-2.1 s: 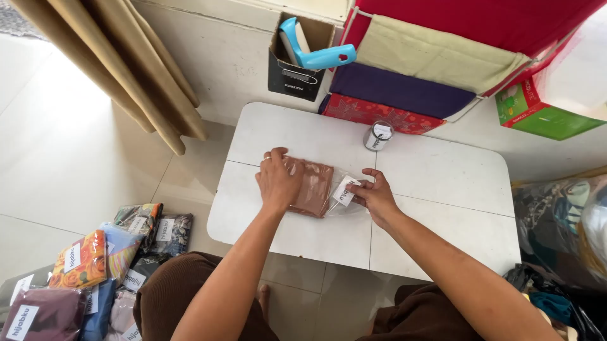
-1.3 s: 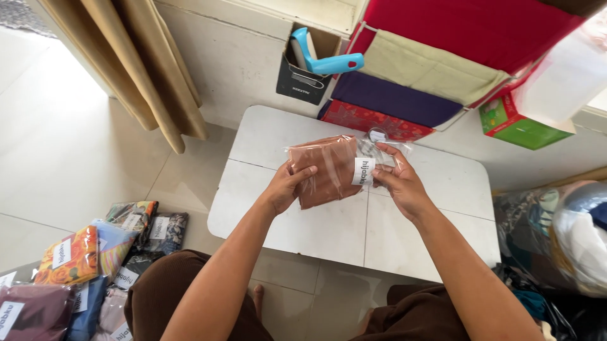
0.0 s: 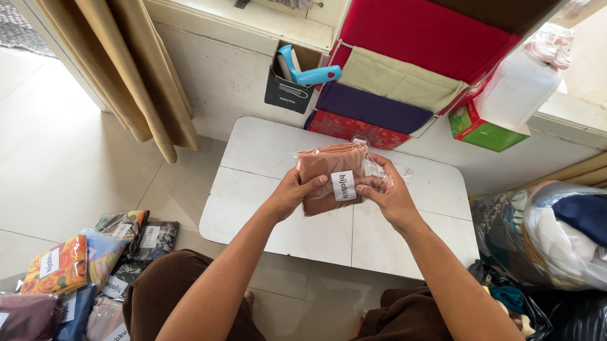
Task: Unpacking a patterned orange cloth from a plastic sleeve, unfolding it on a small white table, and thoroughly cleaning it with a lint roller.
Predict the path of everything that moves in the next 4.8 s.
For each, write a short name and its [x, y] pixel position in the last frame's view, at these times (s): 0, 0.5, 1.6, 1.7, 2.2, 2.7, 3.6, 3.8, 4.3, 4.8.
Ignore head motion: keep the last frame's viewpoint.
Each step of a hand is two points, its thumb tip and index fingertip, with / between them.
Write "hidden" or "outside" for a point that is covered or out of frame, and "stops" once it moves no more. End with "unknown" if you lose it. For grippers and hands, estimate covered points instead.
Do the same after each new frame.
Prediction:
brown cloth in clear labeled plastic sleeve: [334, 176] [335, 178] [336, 176] [336, 177] [333, 169] [327, 147] [345, 195] [344, 191] [340, 187] [334, 193]
left hand: [325, 182]/[324, 169] [331, 189]/[328, 173] [331, 203]/[328, 174] [333, 205]/[328, 175] [324, 176]/[317, 164] [304, 159]/[306, 144] [328, 197]/[327, 187] [329, 195]/[326, 182] [319, 165]/[326, 164] [318, 165]/[321, 169]
right hand: [357, 188]/[368, 153] [350, 192]/[369, 155] [352, 191]/[370, 159] [354, 191]/[370, 160] [375, 181]/[395, 136] [400, 185]/[389, 143] [408, 159]/[394, 157] [382, 187]/[379, 165] [370, 178]/[368, 173] [362, 179]/[360, 178]

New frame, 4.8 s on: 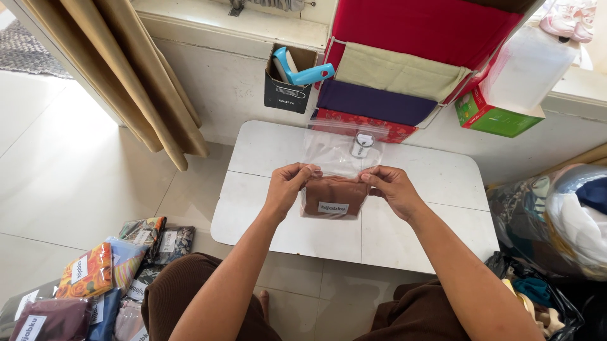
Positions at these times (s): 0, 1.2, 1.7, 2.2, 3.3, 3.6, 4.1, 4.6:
brown cloth in clear labeled plastic sleeve: [335, 192] [336, 188] [333, 192] [368, 180] [84, 288] [75, 289] [156, 258] [156, 258]
left hand: [316, 166]/[320, 169] [309, 177]/[315, 173] [323, 207]/[307, 179] [349, 168]/[340, 165] [104, 289]/[104, 299] [112, 286]/[101, 317] [260, 212]/[257, 203] [338, 235]/[338, 209]
right hand: [363, 176]/[361, 175] [355, 189]/[350, 183] [349, 203]/[352, 198] [385, 166]/[385, 177] unknown

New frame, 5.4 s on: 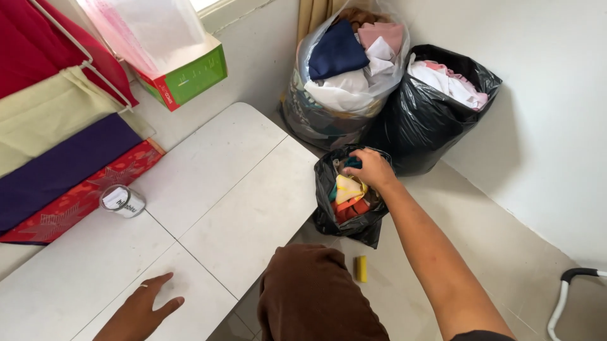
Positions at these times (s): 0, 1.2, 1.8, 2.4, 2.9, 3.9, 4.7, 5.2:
orange floral patterned cloth: [350, 197] [123, 182] outside outside [62, 337] outside outside outside
left hand: [182, 299]/[170, 280] [190, 286]/[162, 240] [119, 299]/[104, 305] [140, 313]/[109, 289] outside [77, 306]/[108, 301] [135, 311]/[124, 284] [120, 314]/[133, 296]
right hand: [347, 171]/[354, 157] [201, 2]/[230, 12] [121, 325]/[90, 293] [103, 248]/[119, 245] [160, 300]/[147, 267] [129, 297]/[121, 273] [141, 274]/[142, 287] [124, 288]/[104, 274]

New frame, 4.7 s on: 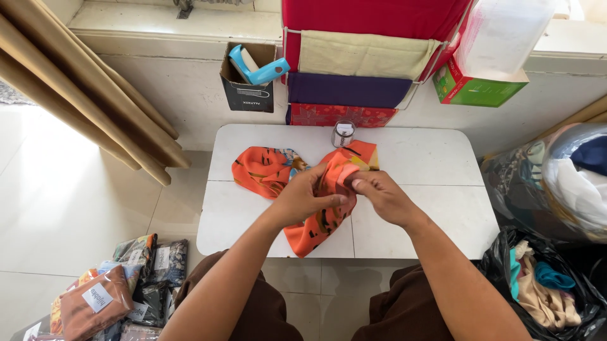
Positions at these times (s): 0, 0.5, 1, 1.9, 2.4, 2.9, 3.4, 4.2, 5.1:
orange floral patterned cloth: [308, 192] [307, 193] [309, 192] [349, 162] [363, 171] [359, 186] [375, 196] [384, 192] [301, 185]
left hand: [339, 200]/[343, 180] [332, 193]/[339, 190] [330, 185]/[334, 163] [229, 146]/[239, 111] [225, 158]/[234, 136] [244, 147]/[248, 140] [326, 174]/[331, 182] [327, 169]/[330, 176] [150, 132]/[173, 146]
right hand: [355, 183]/[350, 191] [344, 182]/[343, 165] [338, 180]/[340, 174] [479, 128]/[477, 116] [546, 127]/[543, 123] [489, 162]/[500, 154] [338, 183]/[340, 169] [324, 190]/[328, 174] [360, 176]/[360, 171]

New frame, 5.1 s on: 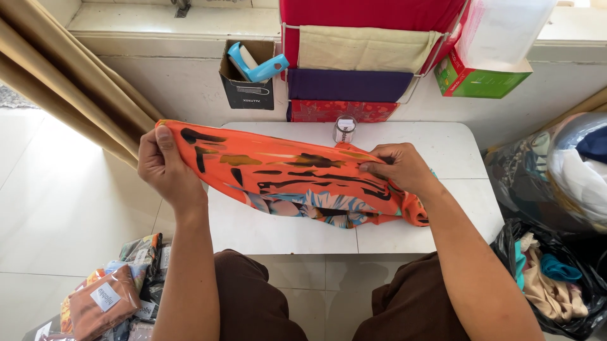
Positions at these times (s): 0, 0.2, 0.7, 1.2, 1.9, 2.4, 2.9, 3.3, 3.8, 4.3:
orange floral patterned cloth: [303, 180] [307, 178] [307, 176] [307, 172] [313, 185] [297, 209] [345, 208] [340, 203] [330, 190] [330, 195]
left hand: [155, 130]/[177, 143] [166, 128]/[184, 143] [155, 127]/[174, 140] [114, 139]/[133, 145] [74, 180]/[85, 153] [116, 131]/[128, 131] [366, 192]/[366, 182] [333, 182]/[343, 179] [266, 155]/[275, 151] [267, 161]/[274, 162]
right hand: [362, 170]/[362, 166] [369, 170]/[371, 163] [394, 157]/[389, 148] [448, 137]/[445, 124] [521, 129]/[521, 117] [443, 165]/[432, 156] [376, 183]/[373, 183] [409, 160]/[394, 150] [413, 161]/[407, 154] [421, 144]/[413, 161]

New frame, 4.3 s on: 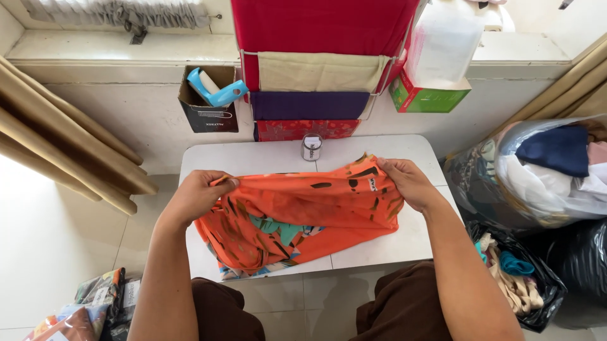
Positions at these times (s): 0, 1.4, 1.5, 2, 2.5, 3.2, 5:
orange floral patterned cloth: [299, 214] [306, 214] [306, 213] [306, 218] [305, 217] [304, 217] [331, 224]
left hand: [232, 185]/[240, 186] [235, 204]/[241, 208] [236, 206]/[242, 209] [237, 207]/[242, 210] [235, 207]/[241, 207] [235, 206]/[242, 204] [194, 170]/[187, 154]
right hand: [382, 159]/[376, 176] [383, 173]/[388, 177] [382, 180]/[391, 180] [382, 176]/[391, 178] [379, 181]/[382, 178] [388, 171]/[389, 172] [494, 152]/[487, 148]

